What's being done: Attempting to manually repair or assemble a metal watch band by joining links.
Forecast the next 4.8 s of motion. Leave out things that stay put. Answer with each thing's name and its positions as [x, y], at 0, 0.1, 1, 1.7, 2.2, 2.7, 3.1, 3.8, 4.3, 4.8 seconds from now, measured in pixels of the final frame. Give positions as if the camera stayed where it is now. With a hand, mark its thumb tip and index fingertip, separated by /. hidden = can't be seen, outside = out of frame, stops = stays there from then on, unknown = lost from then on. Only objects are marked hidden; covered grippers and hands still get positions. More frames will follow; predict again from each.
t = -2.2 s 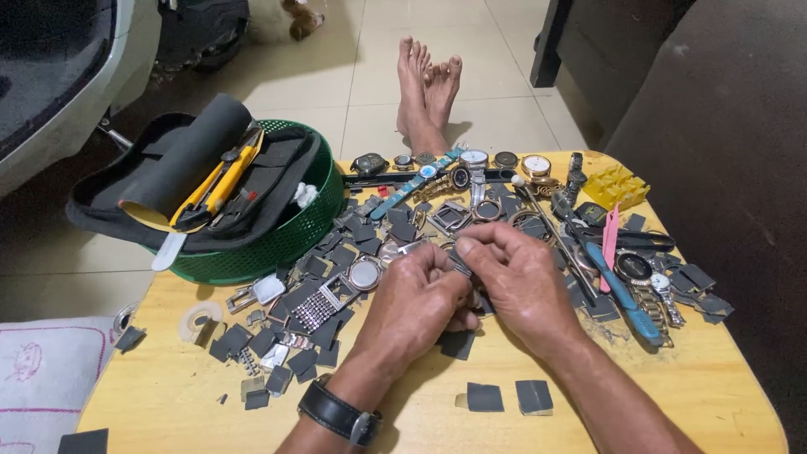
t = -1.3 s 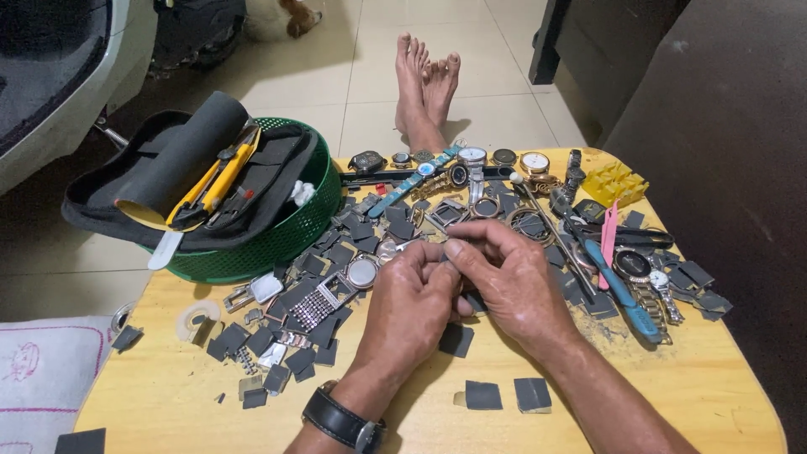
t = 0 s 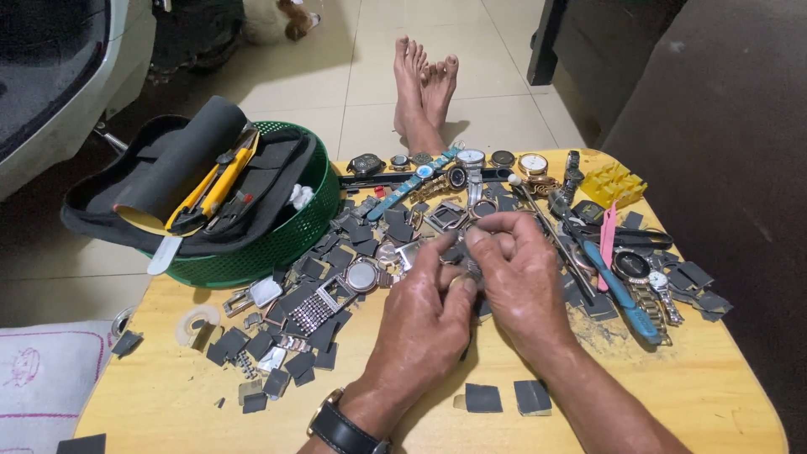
gold-cased watch with silver link band: [469, 265] [470, 262] [465, 258] [455, 267] [455, 274] [456, 282] [452, 288] [455, 261] [457, 274] [454, 260]
small dark sandpaper piece: [465, 237] [470, 237] [472, 237] [451, 252] [452, 256] [453, 261] [451, 254] [459, 246] [448, 259] [462, 251]
left hand: [467, 287]/[455, 235] [461, 285]/[464, 247] [461, 273]/[470, 279] [442, 267]/[463, 263] [442, 272]/[466, 269] [449, 280]/[463, 255] [444, 266]/[464, 255] [444, 273]/[461, 265] [443, 275]/[467, 269] [444, 273]/[459, 258]
right hand: [472, 241]/[478, 222] [477, 237]/[487, 216] [477, 238]/[482, 222] [458, 246]/[459, 239] [460, 249]/[460, 246] [461, 252]/[467, 242] [455, 246]/[460, 241] [463, 244]/[469, 238] [455, 250]/[456, 246] [473, 243]/[467, 241]

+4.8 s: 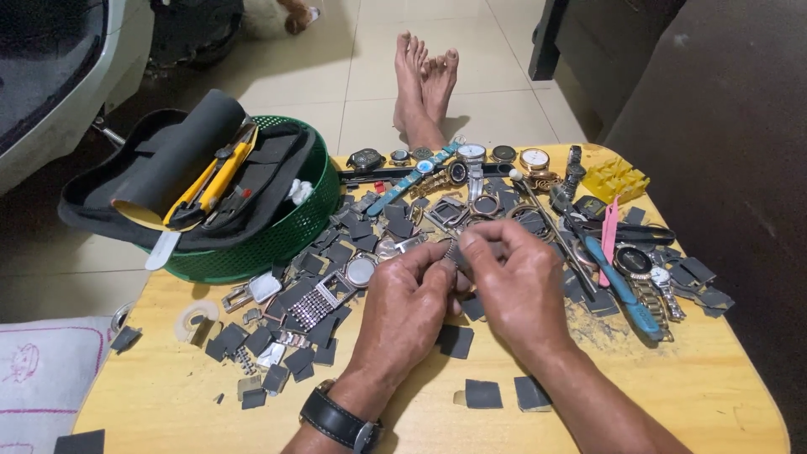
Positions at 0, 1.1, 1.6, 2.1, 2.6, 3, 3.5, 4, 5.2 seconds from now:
gold-cased watch with silver link band: [453, 256] [452, 270] [452, 272] [451, 272] [449, 273] [453, 262] [452, 260] [449, 263] [452, 252]
small dark sandpaper piece: [460, 247] [449, 253] [445, 253] [449, 252] [444, 253] [461, 242] [459, 243] [454, 248] [476, 234]
left hand: [442, 269]/[458, 254] [443, 268]/[463, 255] [440, 265]/[459, 258] [441, 268]/[464, 258] [445, 267]/[469, 268] [443, 273]/[464, 259] [441, 274]/[462, 262] [445, 273]/[464, 256] [438, 267]/[448, 246]
right hand: [472, 239]/[466, 237] [458, 260]/[452, 244] [460, 250]/[450, 244] [462, 249]/[455, 245] [460, 250]/[449, 246] [476, 241]/[468, 238] [473, 244]/[462, 240] [464, 250]/[459, 242] [491, 235]/[485, 223]

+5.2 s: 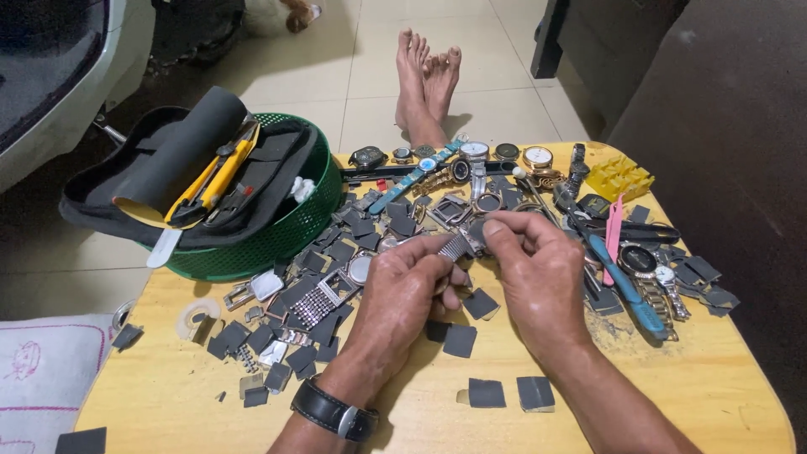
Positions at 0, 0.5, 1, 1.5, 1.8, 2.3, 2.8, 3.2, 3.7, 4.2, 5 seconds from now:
gold-cased watch with silver link band: [455, 248] [450, 270] [456, 276] [464, 271] [456, 267] [469, 264] [460, 266] [461, 264] [474, 259] [449, 246] [462, 244]
small dark sandpaper piece: [479, 231] [454, 240] [455, 250] [461, 237] [462, 246] [474, 229] [462, 245] [463, 248] [483, 223] [459, 248] [457, 252]
left hand: [441, 263]/[451, 242] [441, 249]/[458, 240] [442, 260]/[456, 237] [457, 282]/[449, 225] [473, 275]/[444, 223] [470, 289]/[471, 259] [460, 287]/[474, 277] [473, 280]/[477, 278] [475, 285]/[477, 282] [439, 254]/[458, 243] [445, 267]/[435, 226]
right hand: [495, 232]/[488, 219] [459, 242]/[462, 225] [456, 246]/[454, 231] [467, 241]/[476, 219] [468, 245]/[481, 214] [484, 227]/[489, 217] [468, 238]/[482, 217] [467, 234]/[481, 211] [491, 217]/[494, 207] [466, 233]/[473, 222] [460, 244]/[468, 217]

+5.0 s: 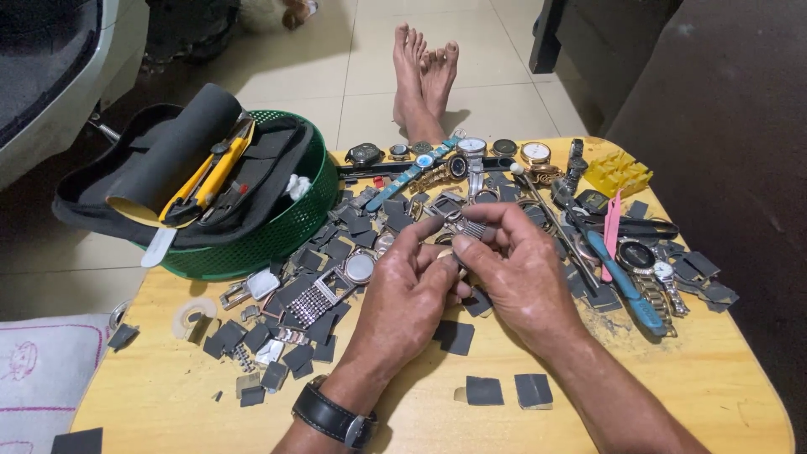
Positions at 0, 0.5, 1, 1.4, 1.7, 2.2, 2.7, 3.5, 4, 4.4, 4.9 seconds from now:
gold-cased watch with silver link band: [459, 242] [463, 259] [458, 260] [457, 259] [460, 257] [480, 264] [473, 251] [466, 256] stops
small dark sandpaper piece: [454, 250] [463, 231] [463, 238] [454, 246] [467, 232] [482, 227] [467, 239] [460, 236] [465, 245] [468, 236] [460, 234]
left hand: [442, 266]/[433, 224] [448, 268]/[437, 225] [444, 264]/[435, 227] [440, 264]/[431, 229] [445, 263]/[443, 236] [474, 293]/[465, 270] [480, 271]/[472, 280] [474, 272]/[476, 286] [468, 272]/[479, 274] [465, 268]/[479, 276] [457, 264]/[473, 275]
right hand: [457, 242]/[465, 215] [472, 225]/[475, 214] [471, 231]/[477, 213] [464, 238]/[473, 211] [473, 227]/[491, 203] [495, 219]/[499, 208] [473, 229]/[481, 206] [465, 237]/[468, 220] [467, 245]/[471, 213] [473, 237]/[480, 210] [464, 234]/[465, 219]

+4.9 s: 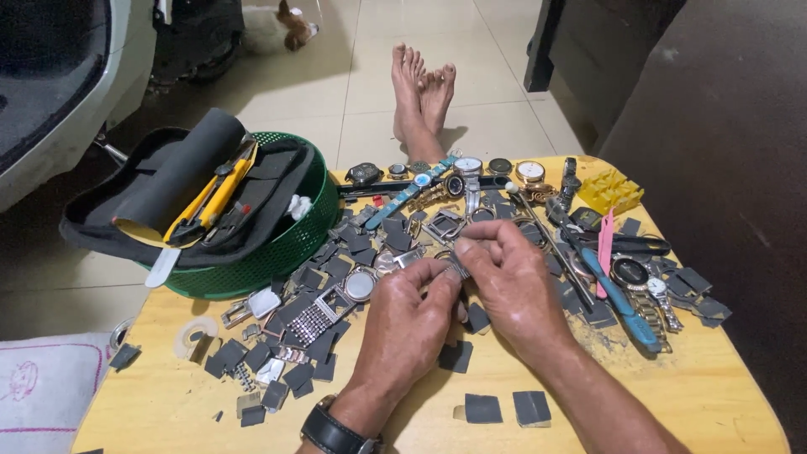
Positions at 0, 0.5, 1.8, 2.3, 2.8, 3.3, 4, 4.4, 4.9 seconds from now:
left hand: [453, 281]/[468, 291] [446, 275]/[461, 284] [452, 275]/[466, 274] [445, 271]/[461, 259] [454, 278]/[465, 277] [457, 276]/[466, 282] stops
right hand: [460, 251]/[461, 236] [454, 261]/[455, 242] [459, 252]/[462, 241] [457, 244]/[459, 235] [462, 252]/[473, 227] [460, 257]/[473, 219] [465, 245]/[473, 226] [455, 261]/[470, 222] [454, 257]/[466, 225]

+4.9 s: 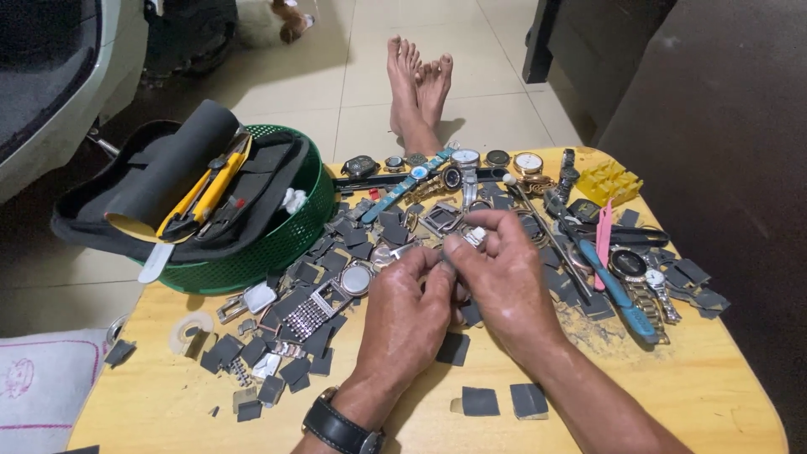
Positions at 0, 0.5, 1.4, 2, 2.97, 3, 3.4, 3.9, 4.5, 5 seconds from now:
gold-cased watch with silver link band: [454, 257] [457, 255] [431, 261] [442, 268] [451, 263] [455, 260] [442, 258] [447, 266] stops
small dark sandpaper piece: [445, 250] [460, 233] [457, 235] [439, 253] [457, 243] [462, 238] [452, 265] [450, 259] [454, 244] [455, 254]
left hand: [455, 268]/[464, 277] [452, 263]/[468, 273] [416, 250]/[440, 257] [427, 275]/[435, 234] [453, 270]/[462, 269] [455, 269]/[464, 269] [436, 264]/[450, 264] [444, 275]/[459, 285] [475, 271]/[458, 280] [463, 281]/[466, 278]
right hand: [452, 249]/[464, 217] [464, 230]/[473, 212] [465, 225]/[472, 209] [441, 242]/[456, 218] [463, 233]/[469, 219] [466, 227]/[472, 221] [456, 250]/[462, 220] [454, 245]/[466, 218] [460, 241]/[461, 228] [457, 250]/[447, 229]

